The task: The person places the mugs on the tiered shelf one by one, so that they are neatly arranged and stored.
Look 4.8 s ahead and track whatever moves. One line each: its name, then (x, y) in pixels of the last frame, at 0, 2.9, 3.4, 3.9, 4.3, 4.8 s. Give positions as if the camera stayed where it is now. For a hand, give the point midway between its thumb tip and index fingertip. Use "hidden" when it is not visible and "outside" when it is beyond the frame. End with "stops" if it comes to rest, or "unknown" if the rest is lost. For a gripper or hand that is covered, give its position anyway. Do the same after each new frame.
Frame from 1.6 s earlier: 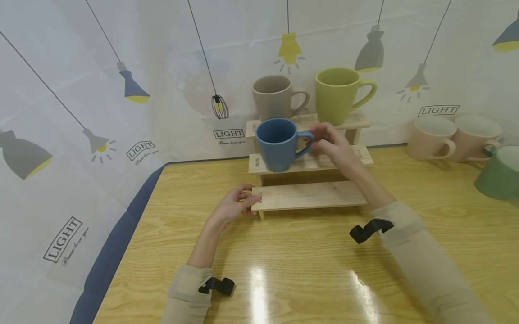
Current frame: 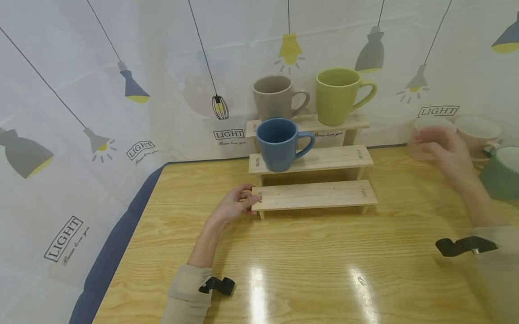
pale pink mug: (429, 138) hidden hidden (433, 134) (416, 132) (385, 137)

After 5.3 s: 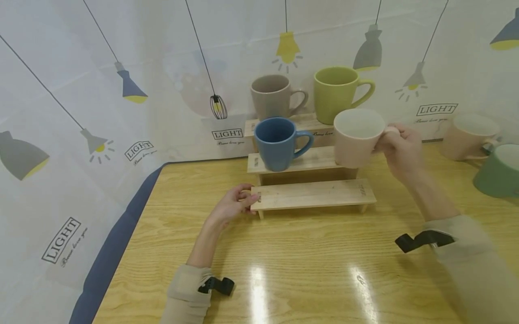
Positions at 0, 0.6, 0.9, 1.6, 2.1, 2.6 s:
pale pink mug: (357, 138) (344, 138) stops
right hand: (374, 139) (361, 137) (361, 137) (360, 136) (368, 132) (395, 136)

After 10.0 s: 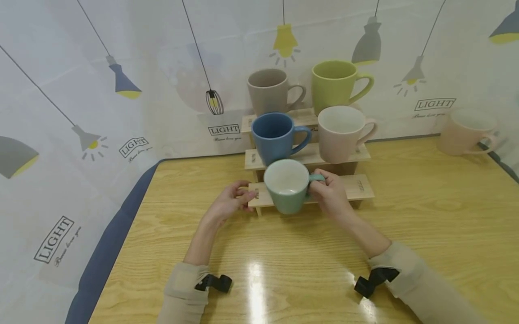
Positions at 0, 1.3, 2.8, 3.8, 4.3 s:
right hand: (314, 186) (303, 186) (315, 180) (360, 177) (403, 164)

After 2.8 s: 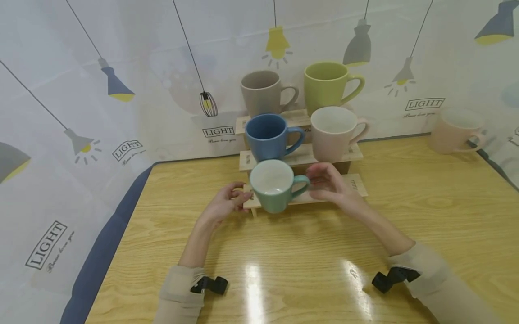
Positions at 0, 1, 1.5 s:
right hand: (309, 180) (353, 176) (395, 162)

